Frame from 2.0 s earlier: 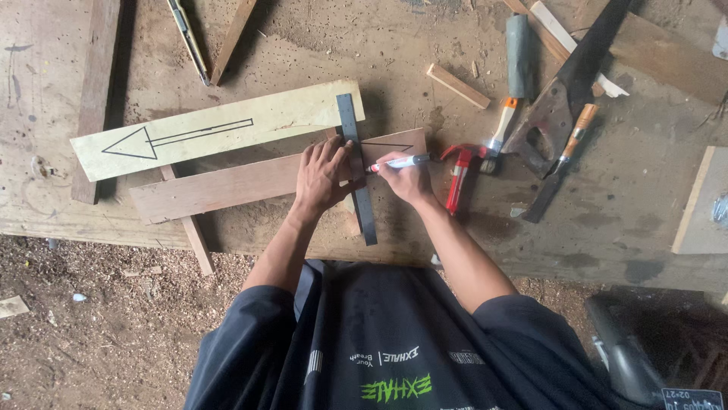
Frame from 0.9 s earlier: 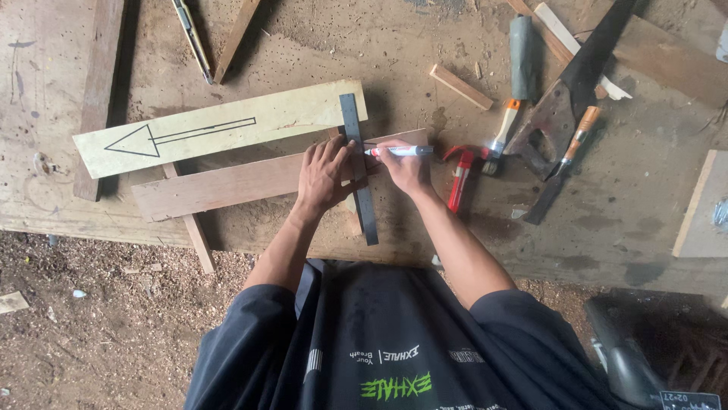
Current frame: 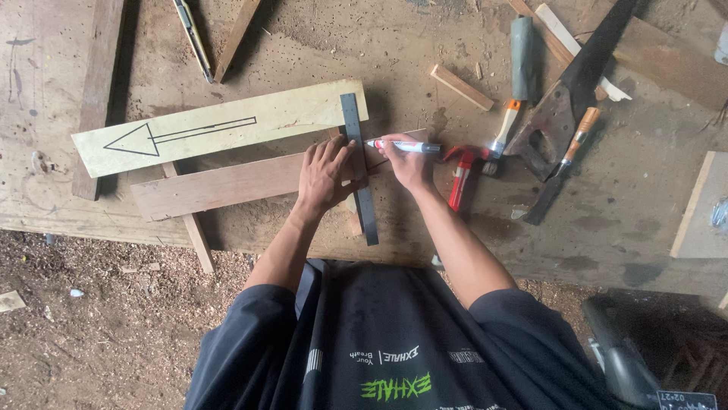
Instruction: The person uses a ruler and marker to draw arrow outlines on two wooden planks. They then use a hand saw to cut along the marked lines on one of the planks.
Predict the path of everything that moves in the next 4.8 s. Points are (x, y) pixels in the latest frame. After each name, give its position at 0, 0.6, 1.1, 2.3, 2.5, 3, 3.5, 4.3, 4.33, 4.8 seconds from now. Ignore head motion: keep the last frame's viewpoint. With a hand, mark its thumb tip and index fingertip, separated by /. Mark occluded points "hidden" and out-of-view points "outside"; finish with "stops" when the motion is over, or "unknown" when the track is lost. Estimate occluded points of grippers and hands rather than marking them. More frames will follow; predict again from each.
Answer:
dark metal ruler: (359, 170) (359, 169) (344, 162) (292, 207) (294, 210) stops
white marker with black cap: (404, 146) (424, 158) (406, 188) (335, 228) (336, 230) (341, 230) (339, 228) (338, 228) (338, 227) (351, 214)
left hand: (365, 187)/(352, 140) (353, 155)/(338, 134) (334, 138)/(329, 138) (260, 221)/(262, 224) (260, 223)/(265, 227) (262, 223)/(267, 228) (255, 222)/(261, 231) (262, 228)/(250, 217) stops
right hand: (386, 143)/(383, 140) (404, 152)/(402, 145) (390, 181)/(391, 170) (330, 230)/(326, 218) (327, 231)/(326, 217) (334, 230)/(332, 220) (338, 231)/(331, 222) (340, 227)/(331, 221) (338, 226)/(332, 220) (341, 208)/(340, 208)

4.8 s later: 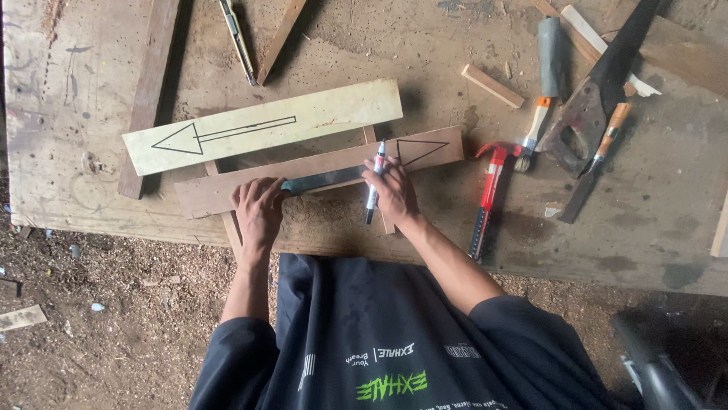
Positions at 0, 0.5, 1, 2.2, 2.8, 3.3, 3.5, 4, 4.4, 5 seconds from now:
white marker with black cap: (375, 182) (371, 182) (371, 182) (372, 181) (374, 181) (375, 181) (376, 181) (443, 149) stops
left hand: (287, 193)/(283, 179) (288, 192)/(284, 180) (289, 193)/(284, 180) (287, 192)/(284, 179) (286, 191)/(283, 179) (352, 207)/(344, 176) (355, 209)/(349, 173) (365, 207)/(362, 173) stops
right hand: (365, 176)/(365, 176) (368, 173)/(363, 172) (370, 172)/(364, 172) (368, 173)/(364, 174) (367, 173)/(365, 172) (370, 171)/(366, 172) (371, 174)/(368, 174) (435, 138)/(420, 135) (416, 148)/(419, 152) (417, 148)/(419, 152)

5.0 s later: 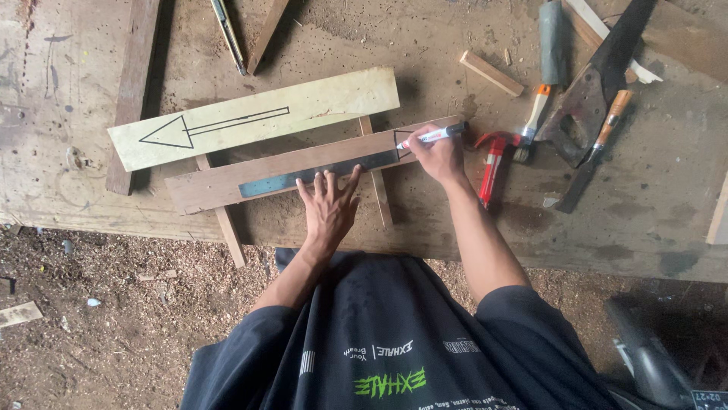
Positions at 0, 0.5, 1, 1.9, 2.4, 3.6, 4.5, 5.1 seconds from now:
dark metal ruler: (317, 174) (321, 173) (320, 174) (322, 172) (324, 173) (332, 173) (335, 172) (338, 171)
white marker with black cap: (432, 137) (425, 131) (404, 131) (423, 125) (394, 128) (383, 126) (338, 133) (327, 133)
left hand: (359, 200)/(358, 165) (361, 199)/(360, 165) (362, 200)/(360, 164) (363, 200)/(361, 164) (365, 198)/(363, 164) (368, 199)/(368, 167) (372, 200)/(372, 172) (374, 201)/(373, 174)
right hand: (410, 137)/(412, 141) (404, 135)/(408, 136) (384, 139)/(386, 141) (404, 130)/(406, 134) (376, 138)/(379, 140) (366, 141)/(369, 145) (324, 151)/(328, 154) (313, 149)/(321, 151)

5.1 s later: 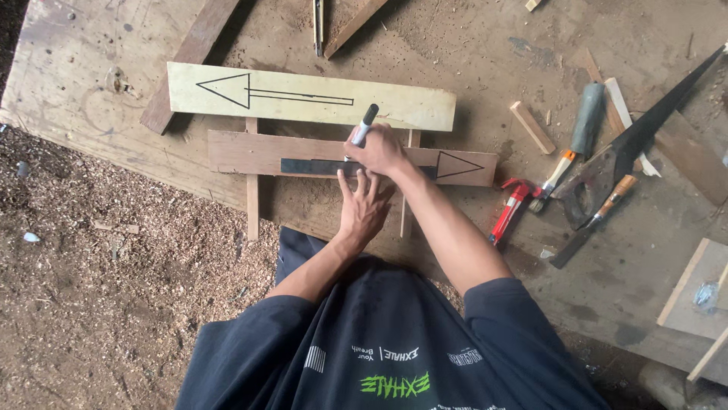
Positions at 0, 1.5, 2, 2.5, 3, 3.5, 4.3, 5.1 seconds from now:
white marker with black cap: (362, 131) (336, 130) (383, 134) (441, 139) (468, 139) (483, 138) (397, 219) (406, 189)
left hand: (387, 206)/(391, 180) (386, 209)/(393, 179) (395, 208)/(404, 180) (395, 207)/(404, 173) (394, 203)/(404, 171) (394, 203)/(404, 170) (295, 186)/(291, 162) (298, 191)/(291, 168)
right hand: (345, 142)/(351, 147) (323, 144)/(329, 146) (365, 147)/(367, 148) (422, 145)/(423, 149) (449, 146)/(449, 149) (461, 142)/(459, 145) (386, 212)/(388, 205) (395, 187)/(398, 177)

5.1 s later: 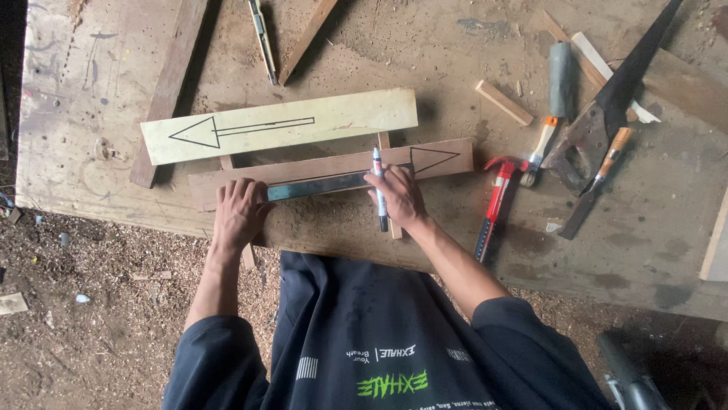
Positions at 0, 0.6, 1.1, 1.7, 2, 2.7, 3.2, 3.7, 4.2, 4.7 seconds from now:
dark metal ruler: (336, 182) (332, 187) (324, 146) (330, 144) (328, 147) (326, 150) (336, 146) (331, 147) stops
white marker with black cap: (380, 189) (386, 180) (400, 161) (393, 154) (394, 143) (391, 137) (436, 127) (416, 134) stops
left hand: (272, 205)/(261, 184) (257, 182)/(261, 178) (256, 154)/(263, 156) (265, 166)/(265, 155) (262, 162)/(264, 151) (251, 168)/(267, 146) (294, 161)/(291, 136) (315, 153)/(313, 139) (313, 157)/(313, 145) (314, 156)/(314, 148)
right hand: (370, 189)/(368, 177) (370, 180)/(373, 167) (384, 161)/(390, 145) (382, 152)/(383, 140) (385, 142)/(382, 133) (381, 143)/(377, 131) (424, 136)/(424, 115) (410, 141)/(408, 125) stops

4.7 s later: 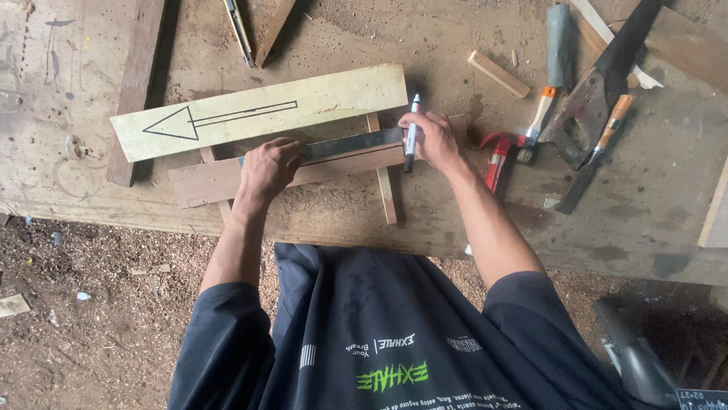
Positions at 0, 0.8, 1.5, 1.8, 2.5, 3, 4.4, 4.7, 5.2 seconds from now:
white marker with black cap: (412, 134) (408, 132) (415, 132) (412, 132) (414, 127) (447, 134) (402, 196) (401, 185) (399, 181)
left hand: (305, 159)/(305, 150) (302, 158)/(304, 144) (261, 171)/(244, 133) (251, 168)/(241, 138) (248, 166)/(243, 144) (242, 150)/(233, 128) (323, 144)/(357, 137) (320, 144)/(354, 141) (340, 141)/(370, 140)
right hand: (404, 134)/(402, 123) (408, 136)/(400, 124) (408, 136)/(405, 124) (409, 136)/(404, 124) (406, 136)/(403, 122) (430, 126)/(433, 113) (395, 181)/(404, 169) (395, 172)/(402, 162) (394, 169)/(400, 158)

